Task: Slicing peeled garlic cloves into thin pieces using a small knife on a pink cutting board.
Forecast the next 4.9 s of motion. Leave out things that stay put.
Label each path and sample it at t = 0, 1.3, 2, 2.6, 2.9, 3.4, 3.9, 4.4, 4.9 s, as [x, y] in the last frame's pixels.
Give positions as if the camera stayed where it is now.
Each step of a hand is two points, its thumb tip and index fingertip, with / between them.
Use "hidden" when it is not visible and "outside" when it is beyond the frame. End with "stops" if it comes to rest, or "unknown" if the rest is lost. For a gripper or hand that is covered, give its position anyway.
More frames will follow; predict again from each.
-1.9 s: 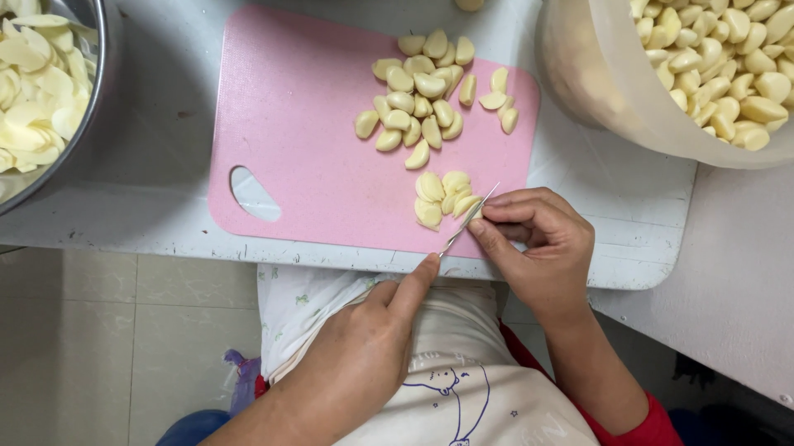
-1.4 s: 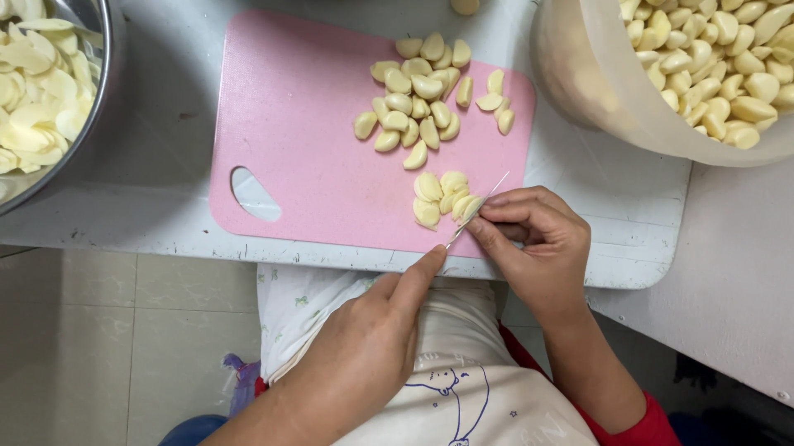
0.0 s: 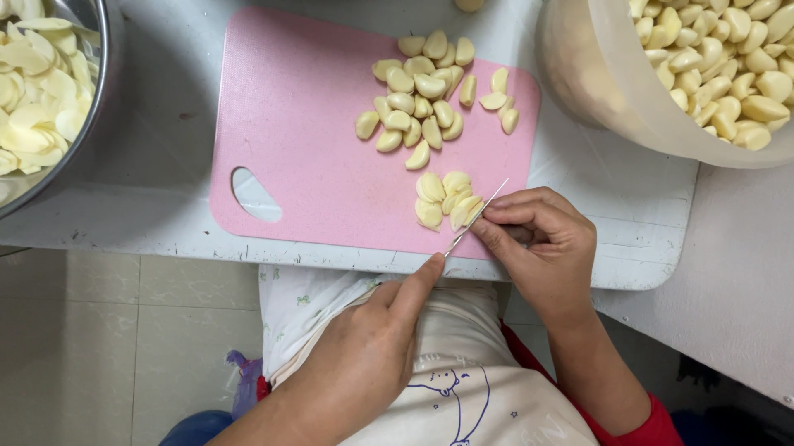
small knife: [475, 219] [467, 222] [453, 220] [467, 227] stops
left hand: [408, 329]/[436, 256] [391, 340]/[435, 255] [394, 321]/[420, 254] [397, 336]/[427, 265] [405, 331]/[433, 262] [403, 330]/[433, 259] [401, 334]/[431, 262] [392, 340]/[430, 261] [401, 334]/[431, 261]

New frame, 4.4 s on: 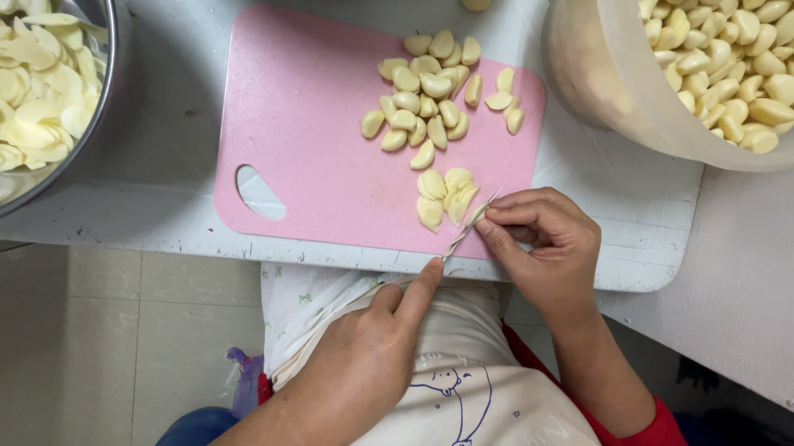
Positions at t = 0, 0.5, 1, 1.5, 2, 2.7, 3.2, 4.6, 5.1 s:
small knife: [470, 225] [473, 225] [469, 230] [474, 224] [477, 218] [485, 206] [471, 213] [465, 221] [467, 218]
left hand: [394, 340]/[434, 261] [404, 334]/[434, 261] [402, 341]/[429, 268] [408, 333]/[435, 261] [404, 330]/[442, 254] [409, 313]/[452, 237] [425, 298]/[440, 245] [414, 302]/[429, 253] [414, 307]/[433, 251]
right hand: [479, 222]/[488, 218] [479, 223]/[489, 219] [479, 223]/[488, 219] [479, 223]/[489, 220] [480, 223]/[490, 219] [477, 223]/[489, 217] [476, 225]/[487, 219] [487, 213]/[493, 201] [479, 220]/[489, 209]

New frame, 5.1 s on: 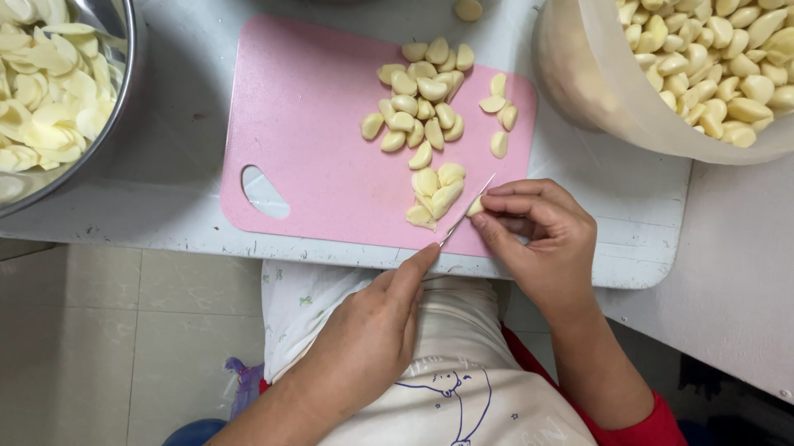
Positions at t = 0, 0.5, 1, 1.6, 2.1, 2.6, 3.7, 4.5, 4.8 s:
left hand: [414, 300]/[432, 246] [412, 315]/[435, 252] [413, 312]/[440, 242] [405, 322]/[440, 242] [407, 317]/[435, 243] [407, 328]/[436, 253] [411, 324]/[440, 246] stops

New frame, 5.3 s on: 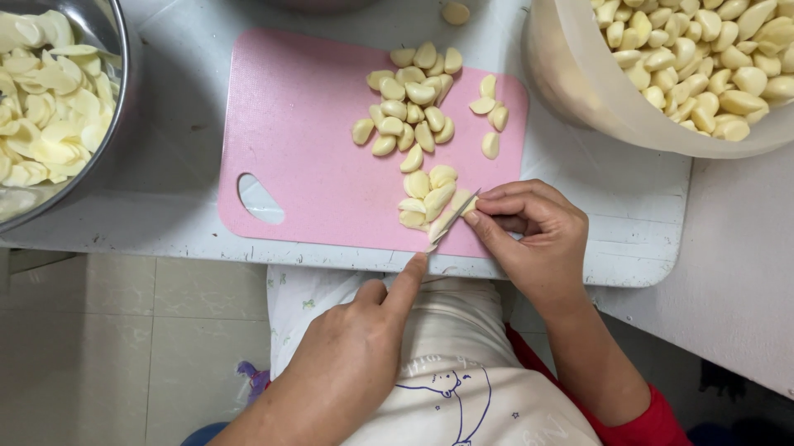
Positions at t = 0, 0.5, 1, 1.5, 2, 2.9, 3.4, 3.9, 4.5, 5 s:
small knife: [453, 222] [458, 226] [459, 223] [466, 214] [467, 207] [453, 229] [458, 218] [470, 206] [452, 225] [430, 233]
left hand: [376, 338]/[418, 255] [391, 339]/[423, 258] [385, 341]/[425, 258] [399, 324]/[435, 246] [399, 321]/[436, 241] [400, 328]/[418, 266] [404, 318]/[428, 256] [415, 306]/[442, 237] [408, 298]/[427, 254] [381, 312]/[402, 271]
right hand: [467, 215]/[478, 207] [467, 215]/[480, 209] [468, 215]/[481, 208] [468, 214]/[480, 209] [466, 215]/[478, 208] [466, 215]/[478, 208] [468, 214]/[479, 209] [467, 214]/[478, 209] [460, 222]/[470, 222] [463, 147]/[453, 134]

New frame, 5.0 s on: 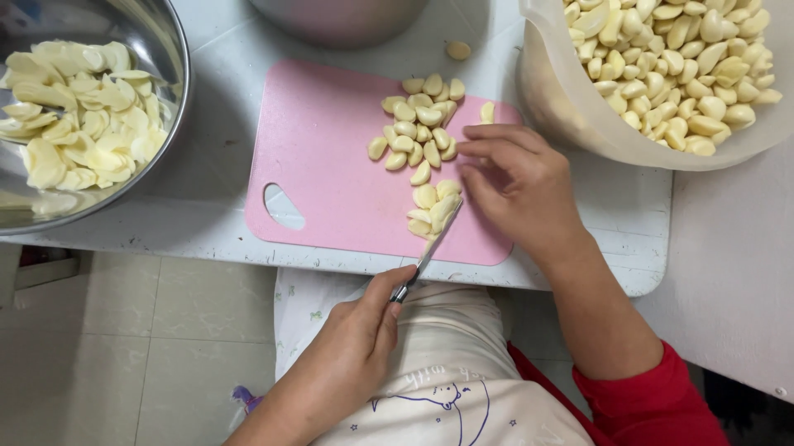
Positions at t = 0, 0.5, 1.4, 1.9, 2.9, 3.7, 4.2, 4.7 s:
small knife: [438, 238] [446, 234] [466, 235] [469, 232] [473, 225] [476, 224] [472, 220] [474, 228]
left hand: [393, 310]/[412, 274] [404, 310]/[420, 267] [419, 319]/[434, 269] [417, 323]/[437, 267] [421, 323]/[442, 259] [414, 326]/[445, 256] [418, 309]/[445, 249] [420, 330]/[442, 263]
right hand: [467, 161]/[459, 148] [485, 215]/[481, 192] [480, 225]/[489, 215] stops

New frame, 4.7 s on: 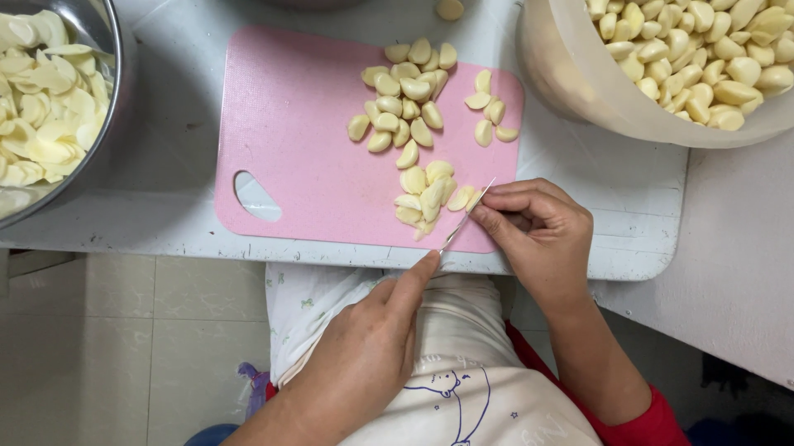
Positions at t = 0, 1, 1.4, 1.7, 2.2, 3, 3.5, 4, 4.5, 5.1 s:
small knife: [466, 216] [475, 201] [468, 201] [471, 209] [471, 208] [477, 197] [461, 211] [469, 211] [467, 218] [474, 203]
left hand: [409, 325]/[432, 253] [412, 306]/[443, 234] [413, 296]/[438, 234] [413, 312]/[437, 246] [408, 315]/[436, 246] [422, 294]/[448, 227] [405, 314]/[432, 243] [412, 318]/[434, 248] [411, 329]/[431, 256] [417, 309]/[443, 236]

